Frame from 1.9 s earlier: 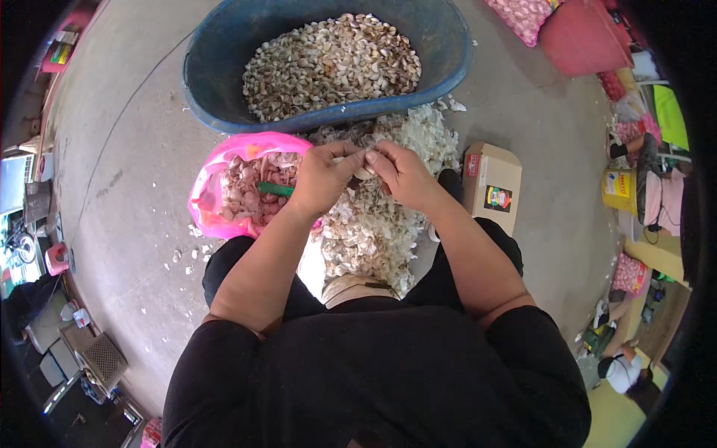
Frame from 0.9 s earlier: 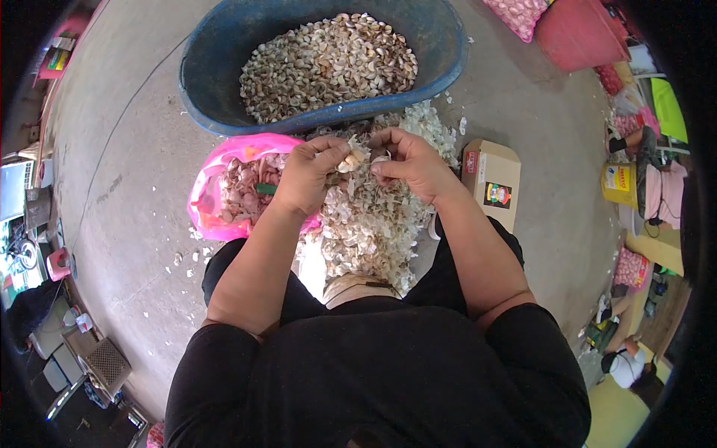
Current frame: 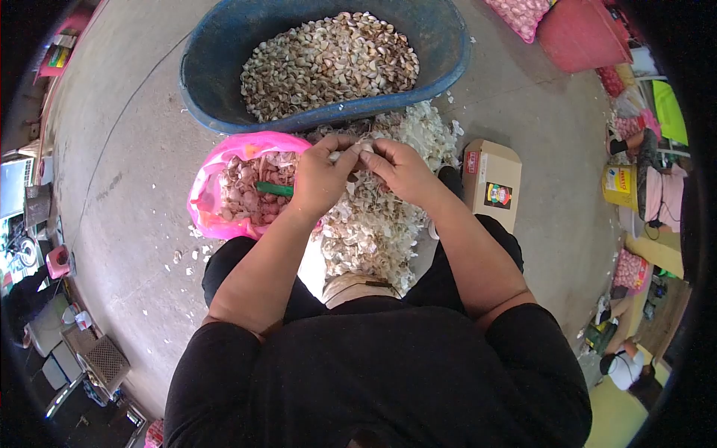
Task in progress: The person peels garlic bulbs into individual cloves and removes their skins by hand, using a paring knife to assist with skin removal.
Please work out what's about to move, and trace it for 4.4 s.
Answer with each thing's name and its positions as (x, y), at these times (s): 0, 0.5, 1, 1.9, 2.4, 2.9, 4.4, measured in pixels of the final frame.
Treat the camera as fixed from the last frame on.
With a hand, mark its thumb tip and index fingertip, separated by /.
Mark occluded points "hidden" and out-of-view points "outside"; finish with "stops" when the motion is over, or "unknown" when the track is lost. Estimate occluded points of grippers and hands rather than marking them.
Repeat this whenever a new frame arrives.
garlic bulb: (360, 153) (364, 163) (363, 154) (377, 164) (380, 162) (378, 167) (375, 140)
left hand: (358, 148)/(358, 148) (358, 146)/(358, 152) (355, 153)/(352, 158) (380, 171)/(380, 156) (377, 169)/(377, 160) (376, 163)/(377, 162) (359, 136)/(371, 143)
right hand: (361, 158)/(365, 167) (370, 157)/(371, 172) (365, 156)/(374, 152) (381, 172)/(389, 169) (383, 174)/(399, 171) (378, 178)/(391, 179) (378, 147)/(388, 151)

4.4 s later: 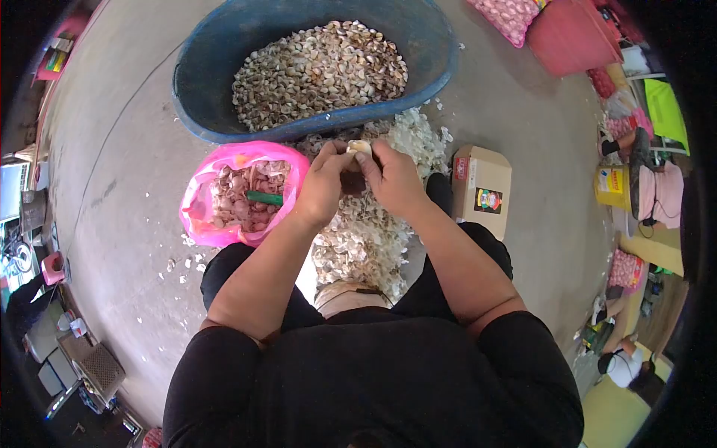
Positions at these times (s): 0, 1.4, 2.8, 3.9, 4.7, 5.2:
garlic bulb: (358, 149) (300, 159) (287, 193) (336, 206) (335, 185) (304, 183)
garlic clove: hidden hidden hidden hidden (370, 185) (364, 199)
left hand: (343, 145)/(356, 152) (298, 142)/(307, 153) (300, 196)/(303, 193) (350, 217)/(343, 199) (342, 187)/(339, 180) (315, 192)/(319, 177)
right hand: (362, 155)/(372, 159) (373, 148)/(373, 148) (362, 162)/(349, 164) (368, 209)/(378, 200) (374, 185)/(363, 175) (368, 201)/(356, 192)

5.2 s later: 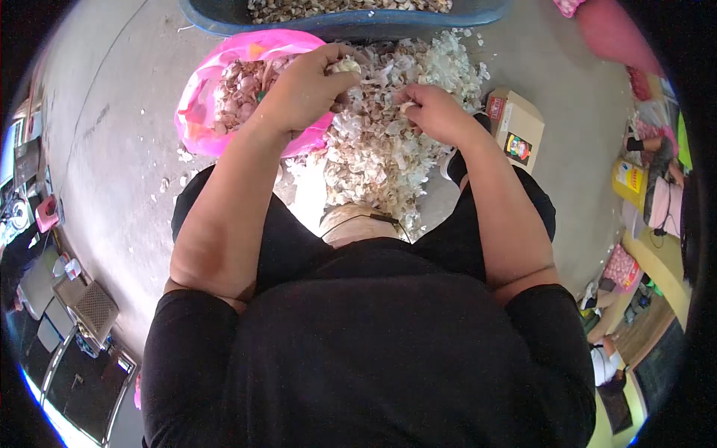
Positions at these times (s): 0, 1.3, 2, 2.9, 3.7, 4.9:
garlic bulb: (345, 68) hidden (391, 60) (407, 65) (408, 87) (397, 101)
left hand: (360, 80)/(364, 66) (384, 40)/(393, 66) (397, 55)/(401, 52) (409, 59)/(409, 56) (408, 71)/(416, 72) (393, 75)/(398, 88)
right hand: (411, 111)/(397, 99) (387, 81)/(396, 67) (404, 62)/(402, 78) (401, 81)/(422, 61) (394, 103)/(421, 97) (391, 116)/(407, 111)

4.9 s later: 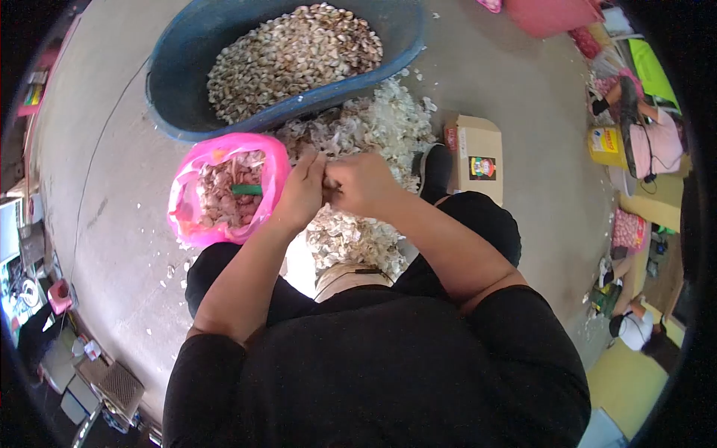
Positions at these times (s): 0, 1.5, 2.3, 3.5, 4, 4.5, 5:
garlic bulb: (327, 179) (323, 160) (316, 154) (320, 163) (327, 155) (339, 148) (354, 122)
left hand: (319, 158)/(329, 166) (307, 151)/(313, 163) (310, 153)/(304, 154) (318, 176)/(321, 161) (326, 171)/(323, 152) (307, 148)/(316, 147) (304, 82)/(290, 60)
right hand: (323, 196)/(336, 186) (316, 176)/(331, 173) (316, 169)/(331, 167) (328, 172)/(323, 154) (324, 160)/(334, 151) (331, 148)/(332, 148) (362, 114)/(349, 113)

